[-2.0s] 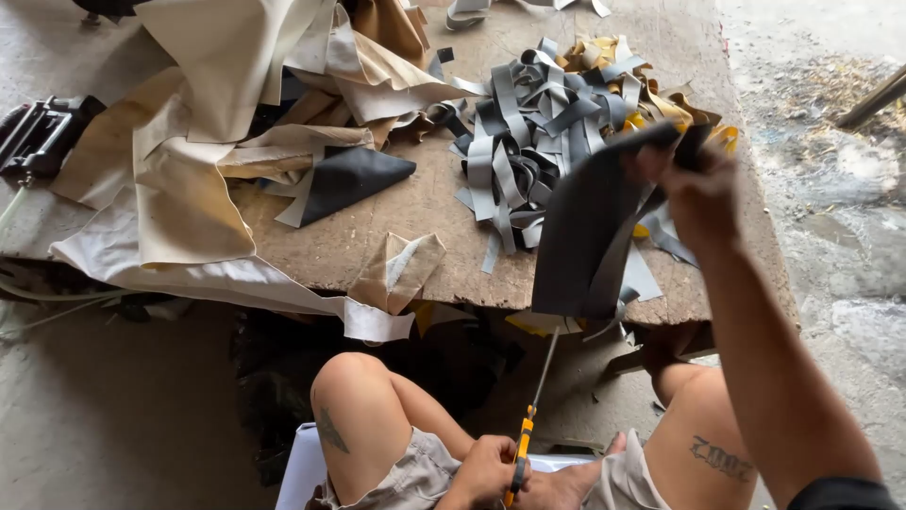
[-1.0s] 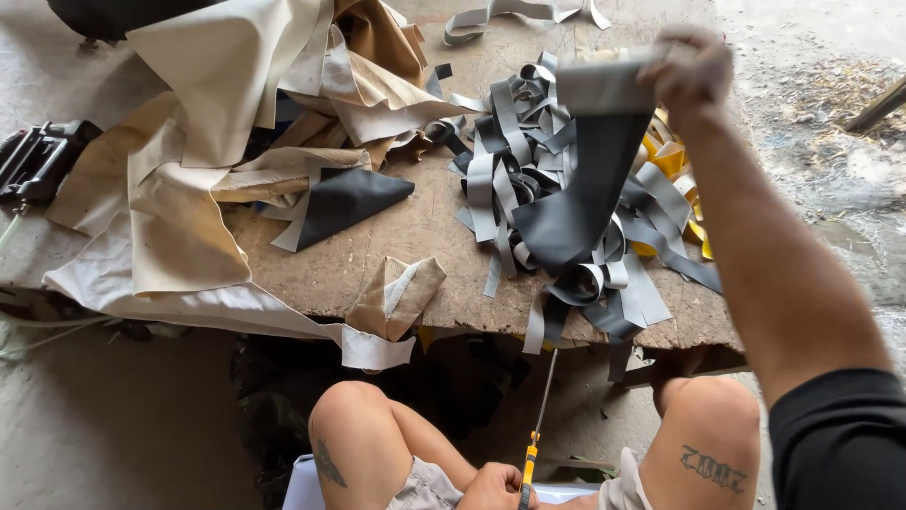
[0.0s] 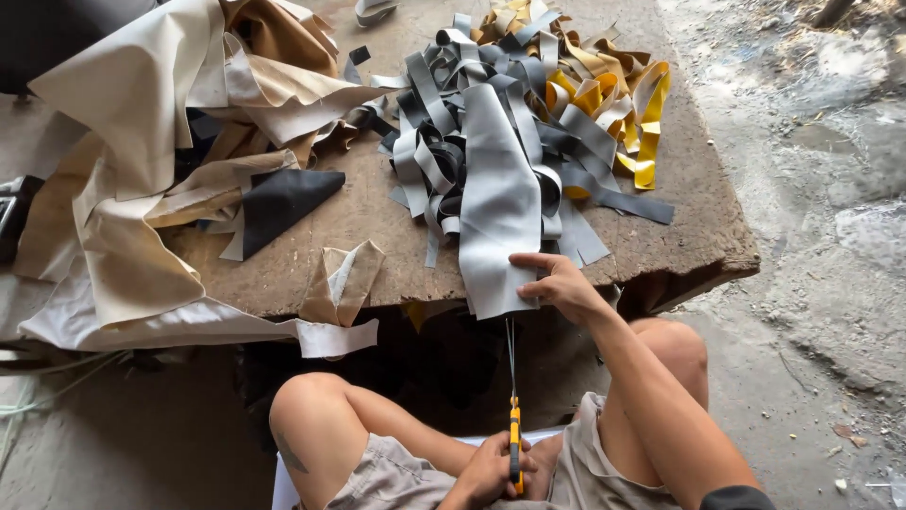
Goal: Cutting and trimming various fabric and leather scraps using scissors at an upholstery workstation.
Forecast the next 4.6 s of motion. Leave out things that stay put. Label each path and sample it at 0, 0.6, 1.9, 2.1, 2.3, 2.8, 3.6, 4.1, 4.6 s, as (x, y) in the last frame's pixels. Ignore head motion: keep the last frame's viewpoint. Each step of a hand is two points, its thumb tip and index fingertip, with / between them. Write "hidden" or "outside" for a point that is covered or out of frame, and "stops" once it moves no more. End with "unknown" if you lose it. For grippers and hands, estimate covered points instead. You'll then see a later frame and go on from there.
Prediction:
yellow-handled scissors: (514, 408) (509, 371) (499, 374) (506, 380) (500, 371) (500, 365) (507, 368) (509, 360) (504, 354)
dark gray leather piece with light gray backing: (498, 205) (493, 207) (484, 235) (490, 235) (486, 238) (491, 245) (495, 266) (493, 272) (487, 276)
left hand: (533, 464)/(529, 451) (521, 420)/(519, 421) (514, 425)/(513, 425) (514, 436)/(513, 437) (515, 423)/(514, 424) (513, 416)/(515, 419) (516, 419)/(517, 423) (520, 410)/(519, 414) (516, 403)/(516, 406)
right hand: (518, 293)/(509, 259) (513, 311)/(515, 258) (502, 324)/(505, 276) (512, 312)/(521, 262) (505, 324)/(512, 266) (503, 324)/(508, 269) (516, 300)/(519, 261) (515, 300)/(520, 261) (507, 314)/(510, 264)

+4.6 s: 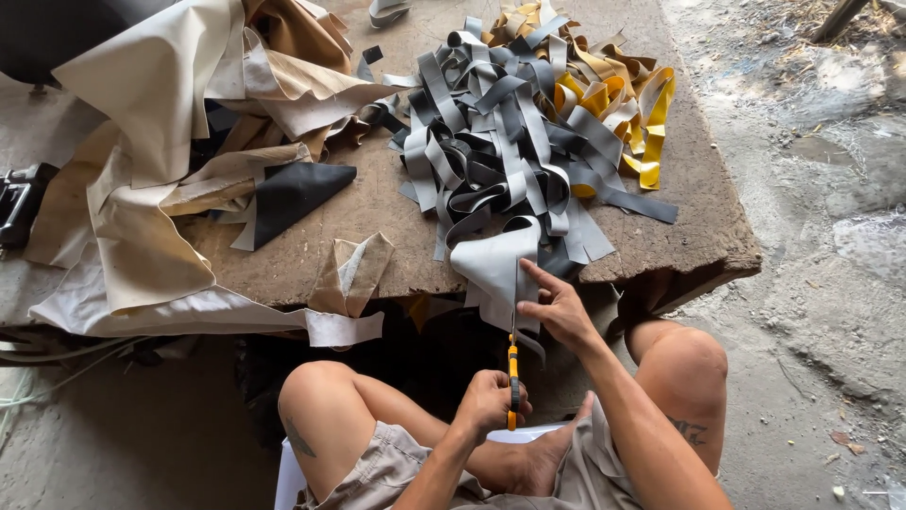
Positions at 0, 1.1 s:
yellow-handled scissors: (512, 348) (568, 497)
dark gray leather piece with light gray backing: (498, 272) (565, 395)
left hand: (524, 396)/(524, 399) outside
right hand: (517, 309)/(521, 260) (585, 425)/(642, 385)

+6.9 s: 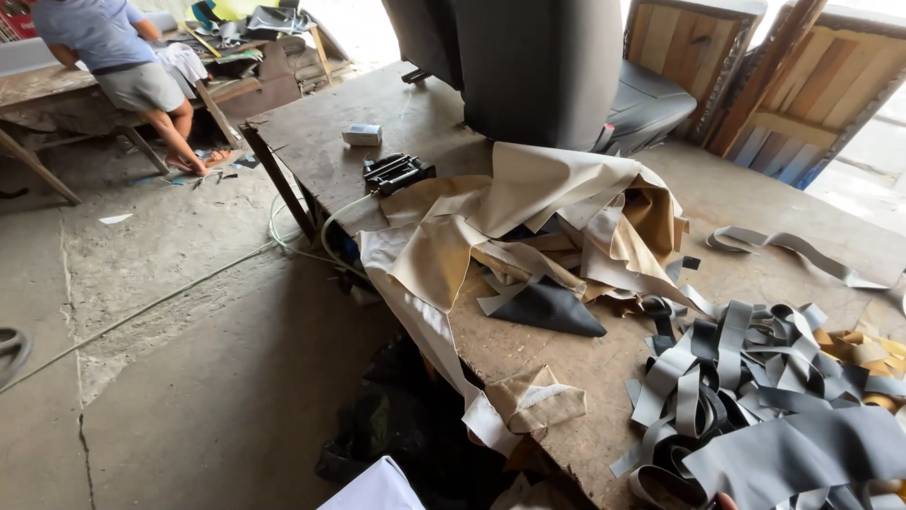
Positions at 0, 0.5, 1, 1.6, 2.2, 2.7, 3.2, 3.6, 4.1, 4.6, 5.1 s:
dark gray leather piece with light gray backing: hidden (798, 457) (791, 454) (781, 462) (778, 466) (776, 470) (755, 472) (752, 472) (741, 482) (730, 487) (723, 490)

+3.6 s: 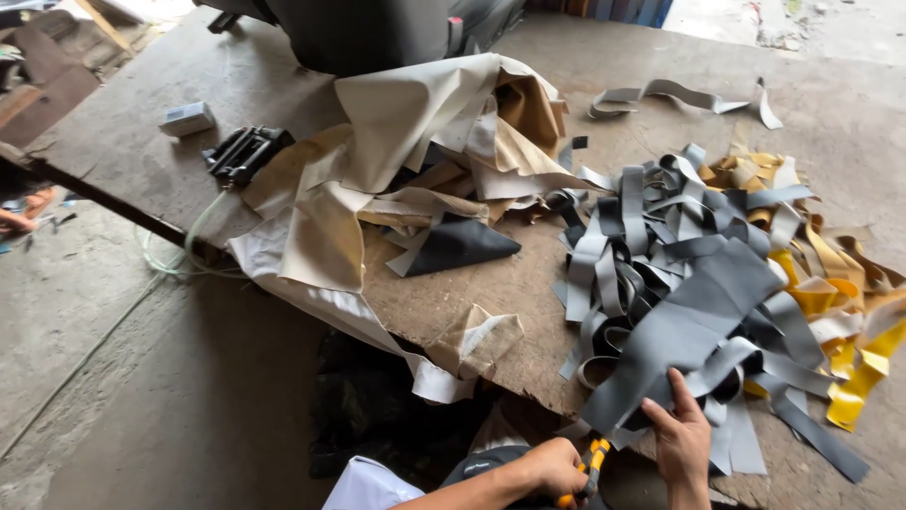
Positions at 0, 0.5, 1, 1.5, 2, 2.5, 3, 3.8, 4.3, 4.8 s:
yellow-handled scissors: (600, 448) (605, 446) (612, 447) (621, 439) (624, 430) (625, 427) (628, 425) (633, 416) (639, 416) (645, 427)
dark gray leather piece with light gray backing: (679, 333) (673, 345) (666, 353) (661, 357) (651, 360) (645, 371) (636, 376) (647, 371) (648, 376) (645, 389)
left hand: (584, 489)/(579, 491) (594, 496)/(589, 497) (597, 493)/(593, 494) (605, 484)/(602, 487) (613, 477)/(609, 480) (614, 476)/(611, 478) (616, 479)/(619, 483) (629, 469)/(628, 472) (628, 468)/(627, 467) (631, 476)/(631, 477)
right hand: (643, 402)/(669, 372) (646, 401)/(677, 371) (657, 398)/(683, 370) (662, 392)/(690, 362) (666, 389)/(693, 358) (664, 392)/(692, 358) (662, 388)/(686, 358) (661, 385)/(691, 344) (667, 385)/(705, 342) (667, 372)/(705, 352)

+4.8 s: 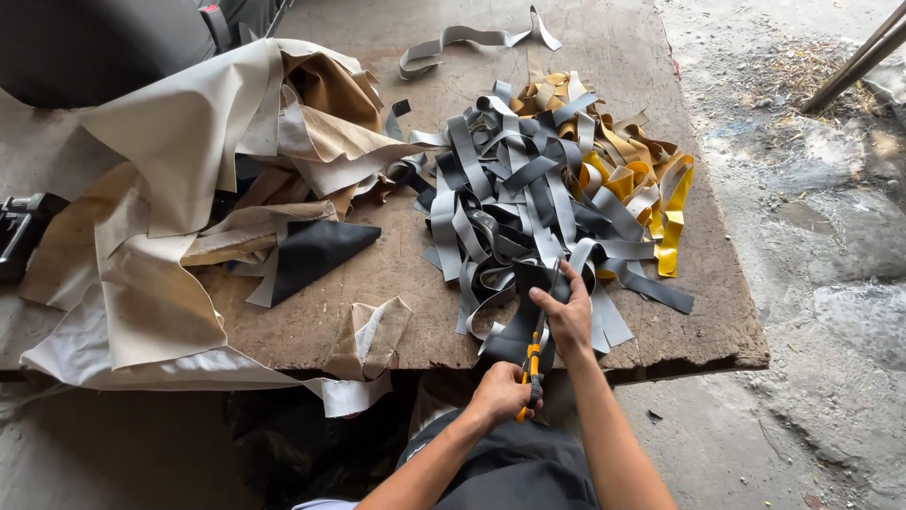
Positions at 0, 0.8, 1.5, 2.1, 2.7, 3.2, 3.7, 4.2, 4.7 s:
yellow-handled scissors: (535, 346) (523, 365) (517, 355) (522, 364) (516, 363) (519, 371) (519, 374) (519, 376) (527, 376)
dark gray leather piece with light gray backing: (524, 315) (545, 191) (560, 220) (559, 235) (559, 251) (561, 253) (559, 258) (564, 255) (564, 270)
left hand: (538, 392)/(538, 393) (523, 413)/(522, 410) (527, 396)/(528, 396) (530, 402)/(527, 402) (526, 402)/(518, 404) (523, 415)/(520, 417) (523, 418)/(519, 420) (521, 420)/(515, 419) (529, 421)/(526, 423)
right hand: (533, 292)/(558, 262) (605, 125)/(615, 121) (539, 237)/(534, 237) (534, 291)/(541, 265) (530, 323)/(546, 277) (531, 335)/(548, 289) (532, 339)/(547, 286) (541, 329)/(556, 287) (541, 340)/(559, 291)

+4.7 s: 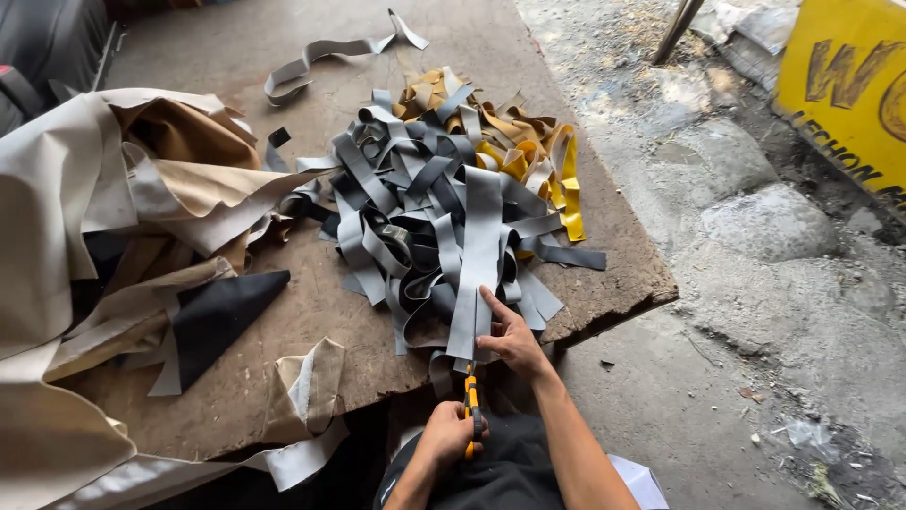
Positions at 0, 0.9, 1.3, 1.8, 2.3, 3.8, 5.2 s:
dark gray leather piece with light gray backing: (478, 266) (472, 260) (473, 275) (466, 272) (470, 281) (468, 298) (476, 303)
left hand: (484, 424)/(482, 426) (485, 421)/(484, 426) (499, 408)/(472, 431) (488, 421)/(488, 427) (489, 426)/(490, 432) (490, 415)/(488, 421) (492, 413)/(489, 411)
right hand: (474, 341)/(481, 288) (477, 309)/(482, 278) (479, 321)/(485, 278) (471, 340)/(473, 291) (477, 333)/(484, 285) (479, 313)/(484, 279) (479, 331)/(485, 280)

